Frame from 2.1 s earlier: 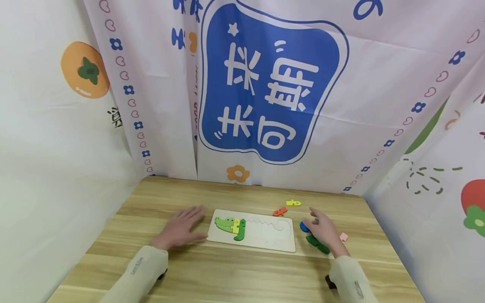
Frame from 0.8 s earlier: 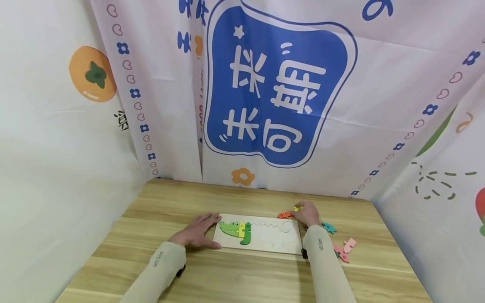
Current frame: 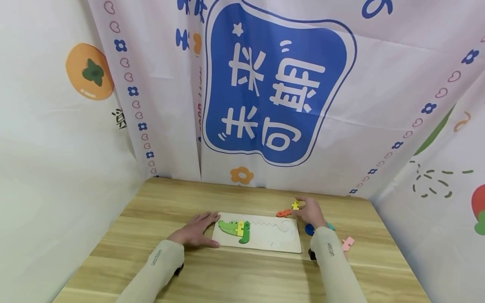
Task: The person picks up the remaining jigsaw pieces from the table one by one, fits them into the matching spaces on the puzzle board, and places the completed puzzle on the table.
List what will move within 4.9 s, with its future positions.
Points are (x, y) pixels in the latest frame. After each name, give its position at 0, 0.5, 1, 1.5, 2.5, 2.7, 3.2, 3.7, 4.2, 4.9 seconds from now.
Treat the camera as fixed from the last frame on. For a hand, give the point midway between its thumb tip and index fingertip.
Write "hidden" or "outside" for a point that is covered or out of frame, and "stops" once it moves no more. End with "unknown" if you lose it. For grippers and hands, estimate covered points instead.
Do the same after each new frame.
yellow puzzle piece: (296, 205) (290, 202) (287, 203) (276, 210) (255, 228) (254, 227) (253, 228) stops
right hand: (287, 205) (281, 202) (277, 202) (267, 209) (245, 227) (245, 228) (243, 228) (243, 228) (243, 227) (276, 209)

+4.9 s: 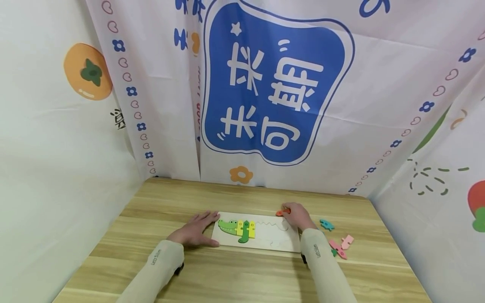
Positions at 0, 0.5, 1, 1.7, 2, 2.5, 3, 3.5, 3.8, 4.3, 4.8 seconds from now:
orange puzzle piece: (283, 212) (285, 211) (285, 207) (286, 202) (284, 201) (276, 206) (261, 223) (259, 231) stops
right hand: (276, 208) (277, 211) (278, 209) (278, 198) (277, 197) (269, 203) (252, 220) (251, 227) stops

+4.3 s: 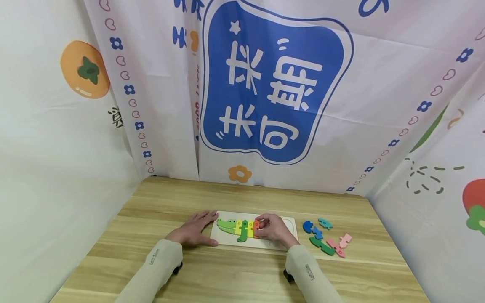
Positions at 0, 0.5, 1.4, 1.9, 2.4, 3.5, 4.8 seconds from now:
right hand: (248, 227) (248, 226) (280, 232) (299, 219) (313, 228) (327, 231) (337, 233)

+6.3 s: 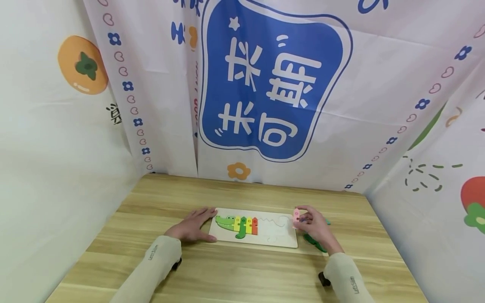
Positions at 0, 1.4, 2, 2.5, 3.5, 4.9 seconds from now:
light pink puzzle piece: (296, 218) (261, 225) stops
darker pink puzzle piece: (331, 243) (331, 243) (331, 243) (331, 243) (327, 239) (318, 225)
right hand: (288, 215) (252, 223) (252, 224) (257, 221) (320, 237) (308, 218)

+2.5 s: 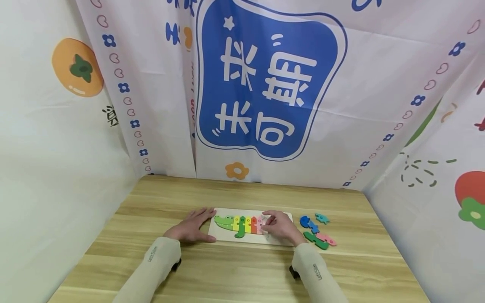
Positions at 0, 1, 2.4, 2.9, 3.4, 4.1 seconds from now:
darker pink puzzle piece: (327, 239) (325, 237) (316, 223) (307, 223) (294, 222) (273, 224)
right hand: (256, 220) (319, 235) (306, 217) (300, 215) (286, 216) (265, 218)

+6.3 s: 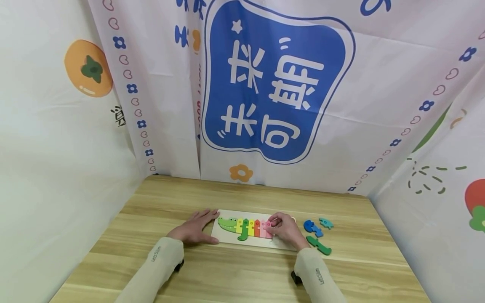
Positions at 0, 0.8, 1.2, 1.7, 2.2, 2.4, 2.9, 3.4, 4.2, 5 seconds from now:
dark green leg puzzle piece: (319, 246) (319, 246) (319, 246) (319, 246) (319, 246) (319, 246) (317, 243) (321, 237) (313, 230) (290, 227)
right hand: (261, 225) (267, 226) (286, 234) (289, 234) (310, 231) (309, 233) (310, 237) (314, 235) (304, 225) (282, 223)

